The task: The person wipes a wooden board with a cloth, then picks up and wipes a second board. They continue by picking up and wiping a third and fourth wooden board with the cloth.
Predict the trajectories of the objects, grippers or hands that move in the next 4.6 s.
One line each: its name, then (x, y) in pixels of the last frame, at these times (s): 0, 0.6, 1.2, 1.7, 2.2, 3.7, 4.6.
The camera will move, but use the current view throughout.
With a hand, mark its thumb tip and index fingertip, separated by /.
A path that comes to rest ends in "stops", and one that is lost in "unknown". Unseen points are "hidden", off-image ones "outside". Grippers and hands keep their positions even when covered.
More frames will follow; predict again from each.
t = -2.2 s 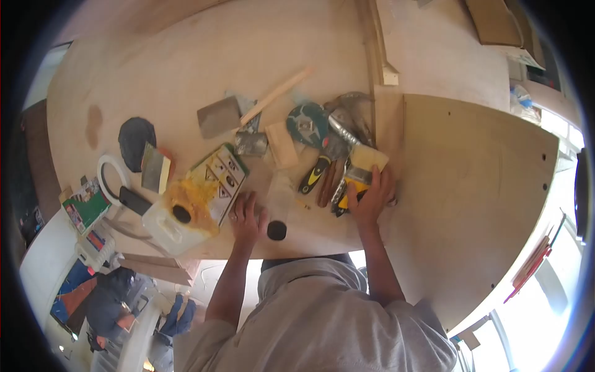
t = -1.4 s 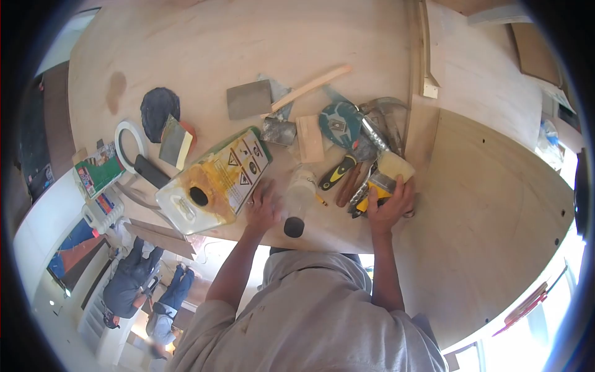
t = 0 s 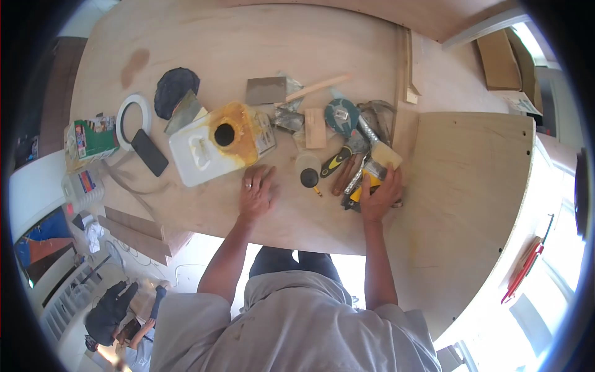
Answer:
dark cloth: (176, 89) (176, 89) (176, 89) (176, 89) (181, 84) (274, 273) (157, 231)
left hand: (278, 188)/(274, 169) (275, 189)/(271, 170) (274, 190)/(269, 170) (270, 191)/(264, 174) (147, 122)/(146, 120) (256, 297)/(248, 283) (120, 243)/(115, 239)
right hand: (367, 176)/(391, 165) (366, 175)/(391, 165) (366, 174)/(390, 164) (364, 177)/(386, 167) (328, 267)/(342, 258) (259, 318)/(242, 295) (145, 262)/(134, 250)

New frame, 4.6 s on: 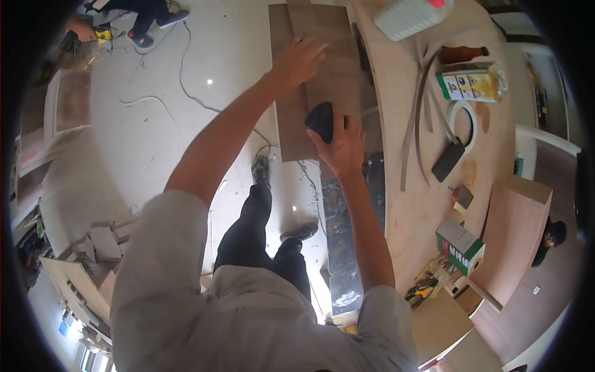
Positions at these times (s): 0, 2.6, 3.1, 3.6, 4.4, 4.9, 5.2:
dark cloth: (321, 121) (332, 137) (329, 148) (326, 158) (334, 113) (322, 78) (320, 79)
long narrow wooden board: (308, 56) (319, 80) (320, 87) (320, 94) (314, 61) (312, 52) (306, 53)
left hand: (321, 57)/(327, 44) (329, 24)/(334, 13) unknown
right hand: (313, 136)/(337, 111) (308, 122)/(319, 110) unknown

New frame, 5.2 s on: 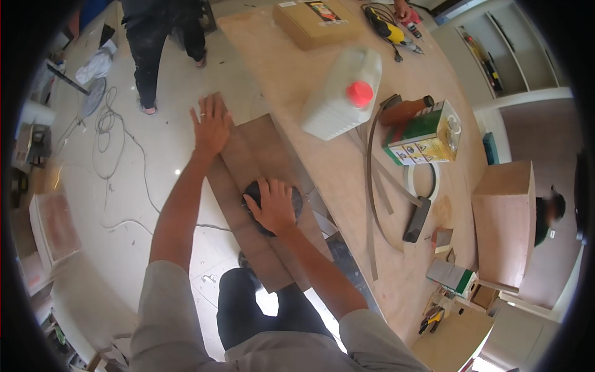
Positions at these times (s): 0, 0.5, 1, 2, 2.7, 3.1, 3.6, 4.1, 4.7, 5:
dark cloth: (272, 206) (267, 199) (243, 150) (273, 205) (251, 199) (238, 134) (257, 219) (232, 141) (262, 224) (243, 154)
long narrow wooden board: (250, 181) (245, 166) (247, 187) (239, 202) (254, 209) (250, 208) (251, 203) (255, 204) (252, 202) (255, 207)
left hand: (229, 114)/(220, 96) (223, 91)/(220, 96) (220, 92)/(218, 98) (251, 226)/(253, 222) (299, 277)/(308, 263) (298, 278)/(308, 263) (299, 277)/(312, 261) (293, 276)/(306, 260) (300, 277)/(313, 261) (293, 277)/(304, 263)
right hand: (249, 198)/(261, 179) (246, 191)/(259, 171) (229, 142)/(242, 125) (273, 182)/(285, 175) (233, 187)/(247, 171) (222, 123)/(234, 115) (241, 214)/(249, 198) (216, 132)/(224, 120) (246, 212)/(257, 199) (231, 141)/(242, 131)

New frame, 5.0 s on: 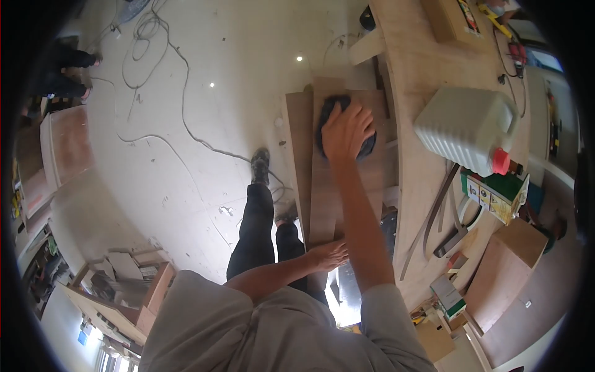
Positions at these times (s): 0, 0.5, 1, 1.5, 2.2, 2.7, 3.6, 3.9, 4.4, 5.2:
dark cloth: (345, 128) (354, 69) (318, 218) (319, 220) (327, 161) (329, 109) (330, 76) (328, 59) (336, 189) (348, 76)
long narrow wooden board: (324, 177) (331, 173) hidden hidden hidden hidden (339, 178) (341, 177) (337, 174) (333, 171)
right hand: (335, 106)/(352, 101) (342, 44)/(355, 37) (321, 197)/(340, 181) (312, 196)/(327, 179) (312, 131)/(333, 124) (315, 88)/(333, 78) (317, 48)/(331, 44) (325, 18)/(347, 15) (343, 166)/(356, 161) (363, 47)/(378, 43)

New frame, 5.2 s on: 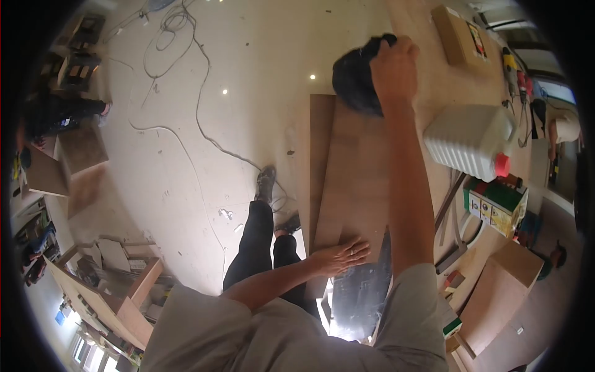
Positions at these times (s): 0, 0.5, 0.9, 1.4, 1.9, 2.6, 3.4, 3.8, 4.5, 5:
dark cloth: (363, 77) (330, 193) (339, 150) (361, 85) (333, 176) (344, 72) (337, 143) (347, 88) (372, 286) (416, 306)
long narrow wooden board: (339, 172) (336, 180) (333, 192) (339, 175) (336, 179) (342, 175) (334, 192) (340, 177) (343, 223) (341, 230)
left hand: (348, 271)/(367, 258) (349, 267)/(366, 255) (345, 264)/(359, 253) (349, 269)/(367, 256) (350, 266)/(364, 254) (345, 266)/(364, 254) (341, 265)/(357, 256) (346, 267)/(366, 254) (347, 251)/(340, 226) (344, 253)/(332, 224)
right hand: (377, 53)/(390, 51) (350, 173)/(362, 169) (359, 123)/(367, 123) (379, 56)/(391, 59) (347, 154)/(364, 144) (347, 47)/(355, 33) (357, 113)/(370, 106) (360, 60)/(369, 57) (410, 288)/(414, 283) (424, 324)/(429, 327)

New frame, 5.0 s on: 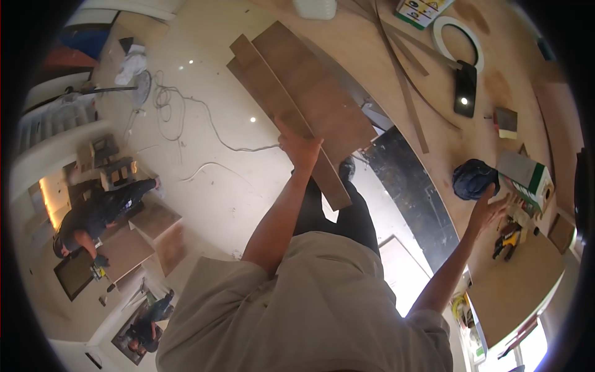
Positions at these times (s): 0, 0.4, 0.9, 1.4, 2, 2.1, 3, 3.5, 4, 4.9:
dark cloth: (475, 179) (475, 179) (475, 179) (475, 179) (475, 179) (475, 179) (475, 179) (475, 179) (479, 170) (486, 172)
long narrow wooden board: (291, 119) (284, 137) (211, 166) (150, 221) (139, 264) (138, 264) (188, 295) (193, 286) (249, 161) (303, 113)
left hand: (317, 138)/(277, 118) (305, 148)/(271, 133) (245, 213)/(231, 193) (172, 279)/(173, 257) (153, 299)/(158, 289) (153, 299)/(158, 292) (150, 282)/(157, 271) (154, 271)/(159, 257) (230, 158)/(235, 148) (288, 100)/(270, 93)
right hand: (491, 185)/(504, 190) (336, 215)/(336, 186) (305, 274)/(293, 239) (279, 271)/(271, 251) (281, 283)/(258, 279) (281, 283)/(259, 280) (282, 313)/(282, 306) (286, 311)/(291, 296) (452, 189)/(464, 177) (479, 152)/(489, 146)

